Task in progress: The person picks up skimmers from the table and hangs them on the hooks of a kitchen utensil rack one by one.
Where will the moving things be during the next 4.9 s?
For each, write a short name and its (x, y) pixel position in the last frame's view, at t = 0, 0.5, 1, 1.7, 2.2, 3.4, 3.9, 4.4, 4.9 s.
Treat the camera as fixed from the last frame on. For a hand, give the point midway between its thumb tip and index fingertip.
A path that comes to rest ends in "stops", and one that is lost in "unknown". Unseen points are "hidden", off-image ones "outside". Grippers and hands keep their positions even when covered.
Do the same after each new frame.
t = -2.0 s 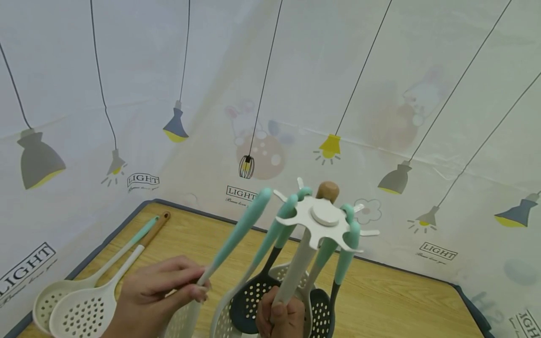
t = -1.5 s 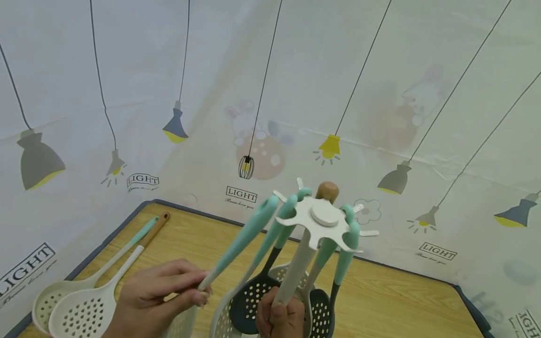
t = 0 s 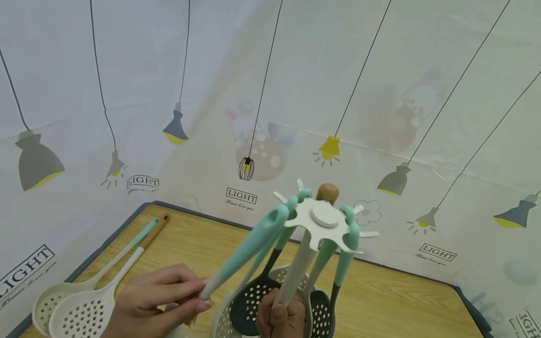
pale skimmer with teal handle: (216, 282) (224, 285) (230, 283) (248, 285) (254, 287) stops
white skimmer with wooden handle: (119, 276) (119, 276) (119, 276) (119, 276) (119, 276) (119, 276) (119, 276) (119, 276) (132, 260)
left hand: (211, 285) (216, 288) (221, 291) (240, 305) (248, 310) (237, 293) (208, 257) (161, 248) (144, 270)

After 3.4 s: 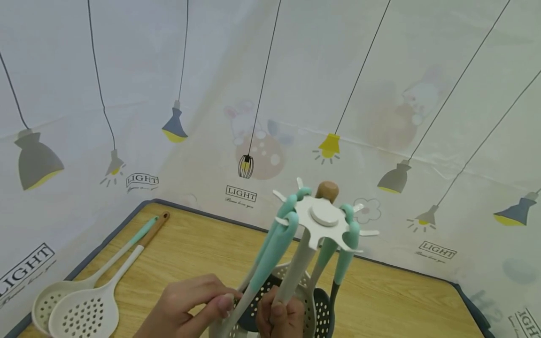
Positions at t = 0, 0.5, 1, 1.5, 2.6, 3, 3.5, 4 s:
white skimmer with wooden handle: (119, 274) (119, 274) (119, 274) (132, 259) (140, 266) (146, 268) (148, 269) (156, 272)
left hand: (237, 291) (208, 255) (161, 246) (144, 268) (139, 265) (150, 268) (156, 269) (167, 269)

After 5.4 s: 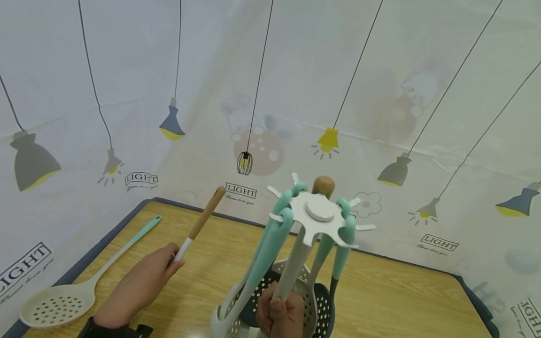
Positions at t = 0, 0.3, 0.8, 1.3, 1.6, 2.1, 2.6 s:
white skimmer with wooden handle: (175, 262) (177, 261) (175, 258) (175, 255) (176, 256) (177, 264) (179, 273)
left hand: (189, 259) (189, 260) (190, 257) (191, 252) (191, 254) (190, 265) (192, 281)

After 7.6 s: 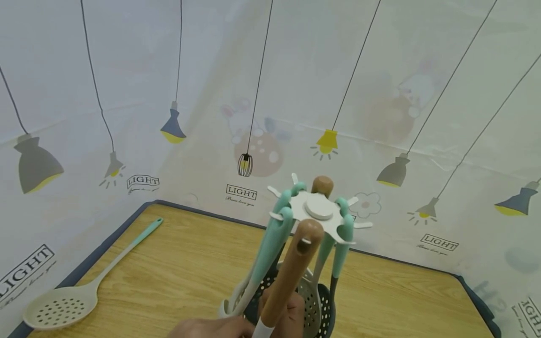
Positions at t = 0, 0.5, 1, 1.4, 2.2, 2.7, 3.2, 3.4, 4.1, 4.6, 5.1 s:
white utensil rack with hanging skimmers: (306, 259) (307, 259) (307, 258) (307, 258) (306, 259) (306, 259) (300, 257) (302, 251) (301, 248) (307, 247) (306, 246)
pale skimmer with teal handle: (256, 279) (256, 279) (256, 279) (256, 279) (256, 279) (256, 279) (260, 261) (262, 254) hidden hidden hidden
white skimmer with wooden handle: (268, 319) (269, 319) (269, 319) (269, 319) (269, 319) (269, 319) (260, 297) (261, 285) (260, 264) (266, 254) (268, 252)
cream skimmer with teal handle: (102, 275) (102, 275) (102, 275) (102, 275) (123, 256) (119, 255) (111, 255) (110, 256) (109, 258) (125, 254) (145, 243)
left hand: (263, 336) (226, 311) (166, 241) (147, 253) (132, 259) (128, 264) (124, 260) (125, 259) (129, 259) (138, 255) (159, 242)
right hand: (270, 287) (270, 287) (265, 294) (271, 297) (267, 299) (271, 300) (276, 296) (276, 291) (276, 282) (283, 279) (283, 278)

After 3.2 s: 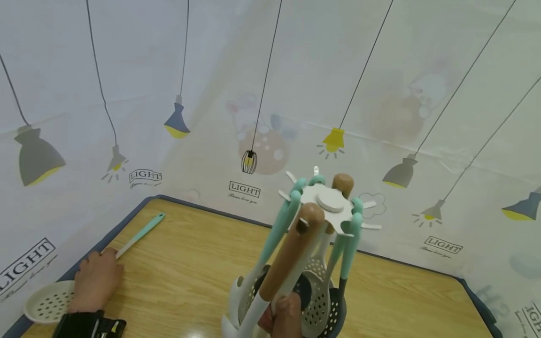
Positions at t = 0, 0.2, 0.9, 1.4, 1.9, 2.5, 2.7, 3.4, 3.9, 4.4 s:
white utensil rack with hanging skimmers: (304, 258) (307, 252) (305, 249) (312, 247) stops
white skimmer with wooden handle: (264, 298) (265, 286) (264, 265) (272, 255) stops
cream skimmer with teal handle: (116, 256) (114, 257) (114, 259) (130, 255) (153, 247) hidden (217, 238) (226, 278) (245, 295) (258, 291)
left hand: (125, 255) (126, 254) (131, 254) (139, 250) (160, 239) (194, 232) (200, 238) (222, 287) (247, 298) (259, 300)
right hand: (279, 297) (279, 292) (280, 282) (287, 280) stops

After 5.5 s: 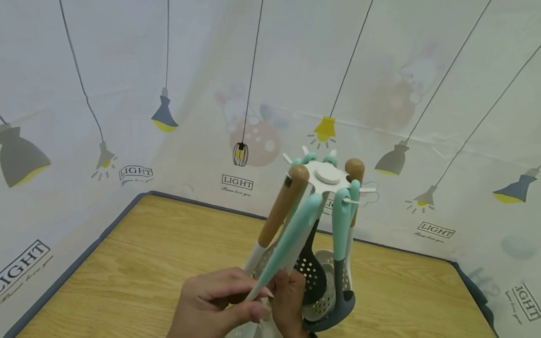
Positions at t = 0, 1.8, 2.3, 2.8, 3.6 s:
cream skimmer with teal handle: (257, 290) (274, 286) (274, 286) (272, 283) (266, 278)
left hand: (267, 292) (278, 284) (280, 285) (278, 279) (275, 268)

